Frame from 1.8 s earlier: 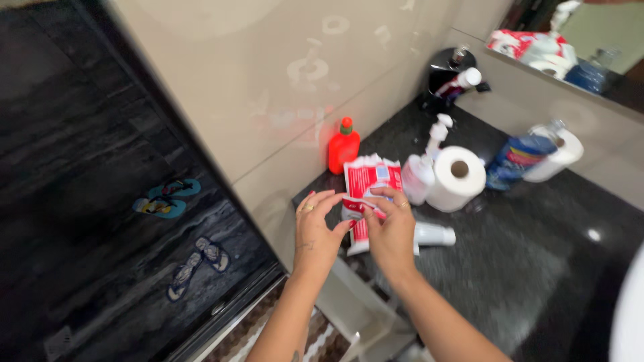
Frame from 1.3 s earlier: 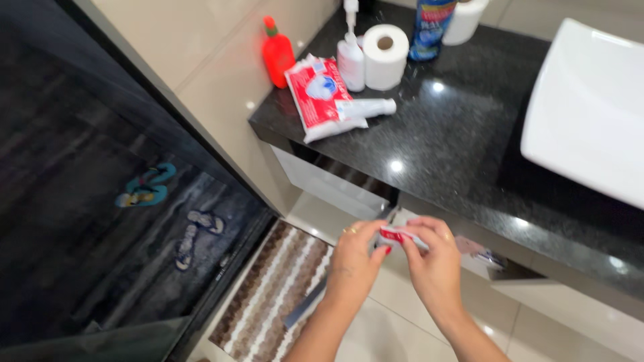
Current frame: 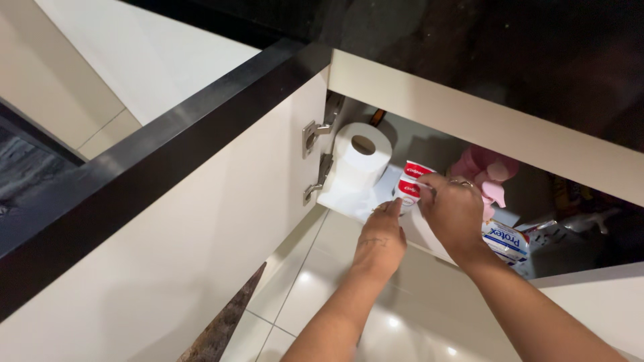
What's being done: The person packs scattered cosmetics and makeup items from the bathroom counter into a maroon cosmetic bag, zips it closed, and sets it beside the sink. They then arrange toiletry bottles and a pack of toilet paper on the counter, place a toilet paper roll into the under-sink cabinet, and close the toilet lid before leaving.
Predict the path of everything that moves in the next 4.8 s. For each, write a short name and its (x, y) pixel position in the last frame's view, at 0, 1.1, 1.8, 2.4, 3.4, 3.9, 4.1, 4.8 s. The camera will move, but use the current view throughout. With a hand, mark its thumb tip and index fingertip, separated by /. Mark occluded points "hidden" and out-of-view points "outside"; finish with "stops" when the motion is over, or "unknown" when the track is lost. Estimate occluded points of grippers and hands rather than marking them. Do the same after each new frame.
red bottle with green collar: outside outside outside outside outside (268, 232) (387, 346) (453, 236)
left hand: (404, 215)/(405, 183) (356, 216)/(355, 169) outside outside outside (283, 291)/(263, 194) outside/(339, 300) (454, 297)/(432, 250)
right hand: (417, 182)/(418, 176) (393, 222)/(388, 179) outside outside outside (304, 193)/(302, 89) (409, 357)/(406, 301) (471, 230)/(482, 211)

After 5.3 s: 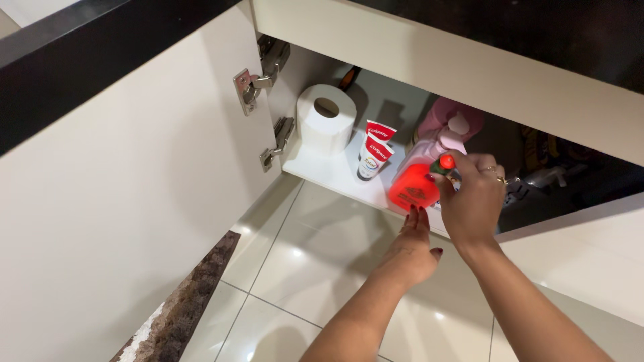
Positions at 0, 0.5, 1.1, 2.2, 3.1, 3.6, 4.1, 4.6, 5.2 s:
white Colgate toothpaste tube with barcode: outside outside outside outside outside (150, 44) (374, 232) (400, 176) (396, 170)
left hand: (445, 250)/(421, 201) (393, 204)/(388, 182) (321, 103)/(314, 54) outside unknown
right hand: (436, 178)/(447, 161) (421, 176)/(436, 161) (362, 92)/(373, 77) outside outside (219, 43)/(230, 23) (406, 228)/(405, 213) (410, 165)/(415, 165) (409, 162)/(416, 139)

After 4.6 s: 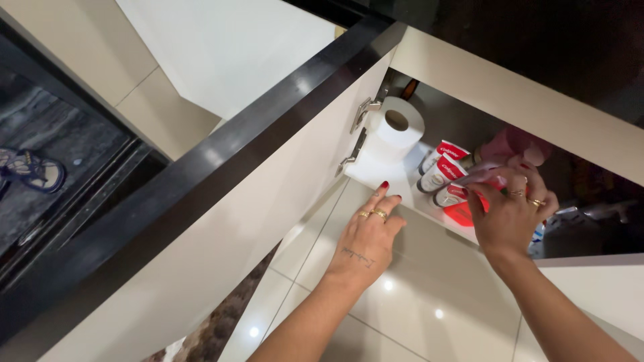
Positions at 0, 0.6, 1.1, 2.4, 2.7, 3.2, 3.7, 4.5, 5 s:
left hand: (389, 230)/(398, 225) (408, 227)/(425, 206) (480, 248)/(502, 184) outside outside outside outside outside outside
right hand: (465, 184)/(470, 184) (468, 182)/(479, 163) (533, 225)/(554, 182) outside outside outside outside outside outside

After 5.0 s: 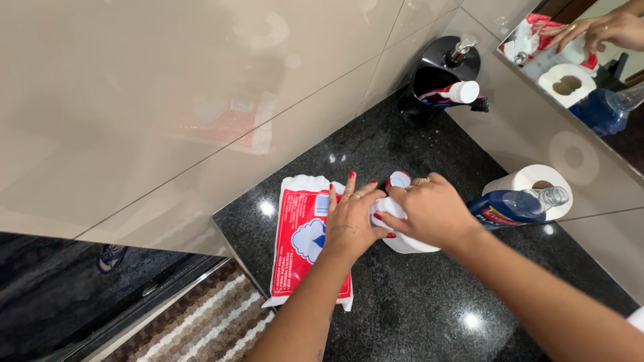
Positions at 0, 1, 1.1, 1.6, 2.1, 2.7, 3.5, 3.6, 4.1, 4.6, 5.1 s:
white pump bottle: (385, 213) (354, 132) (354, 130) (349, 135) stops
white toilet paper roll: (411, 236) (411, 236) (415, 222) (418, 243) outside outside outside (358, 359) (372, 341) (366, 355) hidden
left hand: (388, 237)/(383, 197) (355, 144)/(340, 122) (354, 146)/(330, 114) (387, 239)/(380, 222) outside/(368, 310) outside (348, 356)/(342, 336) (337, 341)/(353, 332) (339, 327)/(360, 318) (315, 358)/(340, 345) outside
right hand: (384, 217)/(398, 201) (399, 220)/(413, 172) (400, 246)/(422, 184) (408, 275)/(424, 200) outside/(449, 337) outside outside/(370, 354) outside/(371, 350) (375, 351)/(370, 331) outside outside

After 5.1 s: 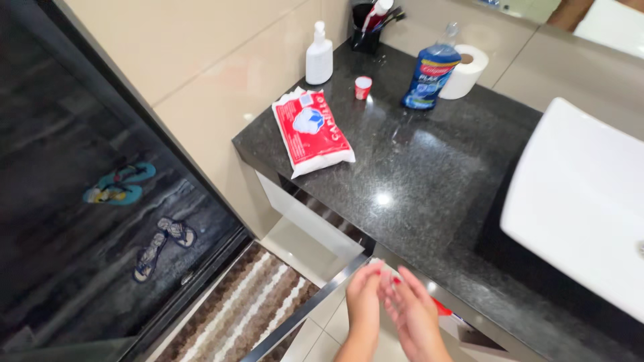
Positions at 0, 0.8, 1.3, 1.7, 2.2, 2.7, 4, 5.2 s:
white toilet paper roll: (462, 71) (462, 71) (462, 71) (455, 79) (435, 91) (397, 147) (384, 297) (388, 250)
blue mouthwash bottle: (431, 74) (431, 74) (430, 78) (412, 65) (403, 59) stops
left hand: (378, 268)/(384, 261) (387, 148)/(385, 139) (427, 117)/(405, 86) (418, 94)/(397, 78) (402, 114)/(385, 104) (385, 172)/(367, 153) (381, 299)/(365, 280) (370, 255)/(381, 247)
right hand: (399, 282)/(399, 267) (433, 141)/(427, 136) (458, 121)/(467, 100) (447, 118)/(455, 95) (432, 136)/(438, 113) (401, 191)/(422, 141) (390, 298)/(386, 293) (405, 263)/(402, 257)

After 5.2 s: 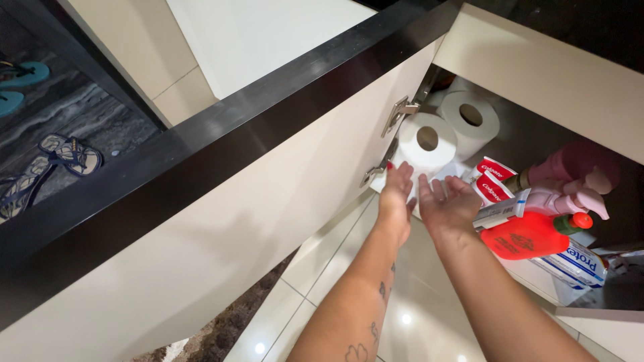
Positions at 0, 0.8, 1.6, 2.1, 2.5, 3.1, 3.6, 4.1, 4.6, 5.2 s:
white toilet paper roll: (426, 144) (435, 133) hidden hidden hidden hidden hidden hidden hidden hidden
left hand: (392, 153)/(409, 148) (404, 173)/(416, 166) outside outside outside outside outside outside outside outside
right hand: (460, 164)/(450, 159) (467, 161)/(457, 154) outside outside outside outside outside outside outside outside

